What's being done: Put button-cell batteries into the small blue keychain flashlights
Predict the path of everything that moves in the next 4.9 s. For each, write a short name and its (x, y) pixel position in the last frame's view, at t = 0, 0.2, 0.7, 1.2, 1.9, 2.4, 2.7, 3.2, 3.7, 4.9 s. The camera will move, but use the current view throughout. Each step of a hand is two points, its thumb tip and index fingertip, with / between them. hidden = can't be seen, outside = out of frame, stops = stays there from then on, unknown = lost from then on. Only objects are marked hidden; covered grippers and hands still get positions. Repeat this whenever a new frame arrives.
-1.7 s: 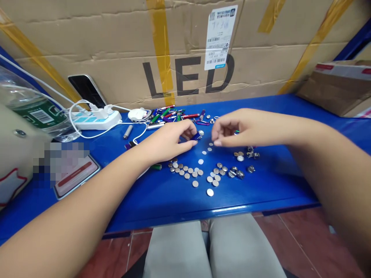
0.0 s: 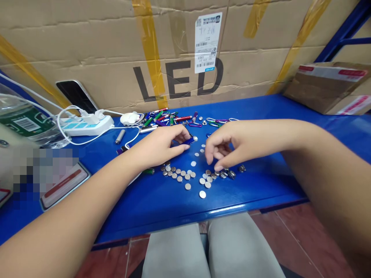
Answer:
silver button-cell battery: (208, 172) (207, 173) (202, 154) (196, 137) hidden hidden hidden hidden hidden hidden
right hand: (217, 171)/(211, 166) (217, 179)/(211, 176) (209, 160)/(208, 161) (200, 135)/(195, 135) (211, 131)/(212, 132) (212, 141)/(213, 140) (209, 142)/(211, 141) (228, 157)/(226, 152) (241, 163)/(235, 155) (224, 165)/(227, 161)

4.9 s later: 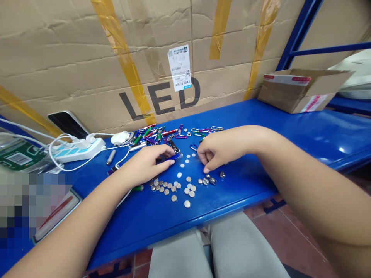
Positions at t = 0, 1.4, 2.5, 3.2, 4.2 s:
small blue keychain flashlight: (174, 157) (175, 163) (176, 163) (175, 159) (170, 150)
left hand: (174, 161)/(176, 156) (176, 164)/(179, 161) (177, 165)/(180, 161) (175, 161)/(179, 156) (172, 154)/(173, 149)
right hand: (206, 173)/(210, 168) (199, 170)/(200, 165) (195, 163)/(190, 162) (190, 156)/(189, 160) (208, 160)/(206, 155)

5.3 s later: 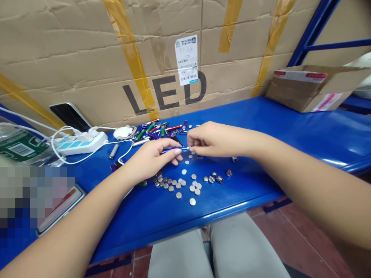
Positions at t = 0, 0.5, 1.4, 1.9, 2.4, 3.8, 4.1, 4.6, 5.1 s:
small blue keychain flashlight: (176, 150) (175, 146) (176, 141) (177, 141) (176, 145) (170, 146) (176, 142) stops
silver flashlight end cap: (190, 148) (189, 145) hidden hidden (183, 141) (182, 141) (182, 141) (182, 141) (198, 151)
left hand: (183, 150)/(183, 152) (181, 150)/(182, 145) (176, 145)/(186, 136) (177, 145)/(186, 136) (182, 144)/(185, 141) (179, 146)/(183, 141) (177, 145)/(185, 139) (179, 143)/(184, 141) (179, 145)/(185, 138)
right hand: (195, 150)/(195, 151) (189, 148)/(195, 151) (182, 136)/(190, 147) (179, 129)/(194, 153) (183, 138)/(189, 141) (182, 142)/(189, 147) (181, 133)/(189, 148) (184, 142)/(190, 145) (180, 137)/(190, 149)

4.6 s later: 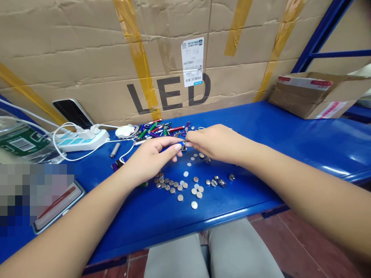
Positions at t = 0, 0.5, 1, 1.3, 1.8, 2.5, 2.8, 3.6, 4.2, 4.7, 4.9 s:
small blue keychain flashlight: (176, 145) (178, 144) (175, 149) (176, 148) (179, 145) (181, 152) (179, 150) (174, 151) (174, 147) stops
silver flashlight end cap: (185, 143) (201, 153) (221, 166) stops
silver flashlight end cap: hidden hidden hidden (201, 155) (201, 155) (190, 145) (189, 147) (183, 149) (183, 145) stops
left hand: (182, 145)/(186, 143) (182, 146)/(188, 140) (184, 149)/(188, 146) (184, 149)/(187, 146) (183, 146)/(184, 142) (187, 156)/(186, 150) (187, 153)/(187, 147) (182, 152)/(184, 152) (181, 148)/(184, 144) stops
right hand: (187, 144)/(193, 147) (184, 139)/(193, 152) (184, 144)/(194, 151) (187, 141)/(196, 147) (206, 159)/(206, 157) (197, 147)/(202, 152) (194, 151)/(199, 153) (193, 148)/(191, 149) (185, 145)/(190, 154) (184, 146)/(193, 154) (186, 145)/(190, 149)

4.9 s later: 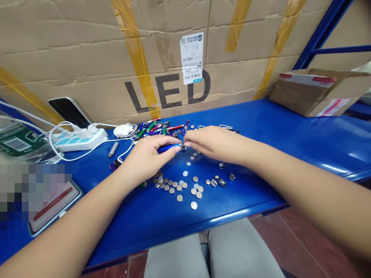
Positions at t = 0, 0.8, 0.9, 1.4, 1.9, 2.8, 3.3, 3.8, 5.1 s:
right hand: (186, 144)/(190, 148) (180, 135)/(189, 149) (180, 141)/(189, 148) (189, 145)/(189, 148) (180, 142)/(191, 150) (182, 143)/(191, 151) (184, 148)/(191, 150) (182, 143)/(191, 153) (190, 140)/(201, 146)

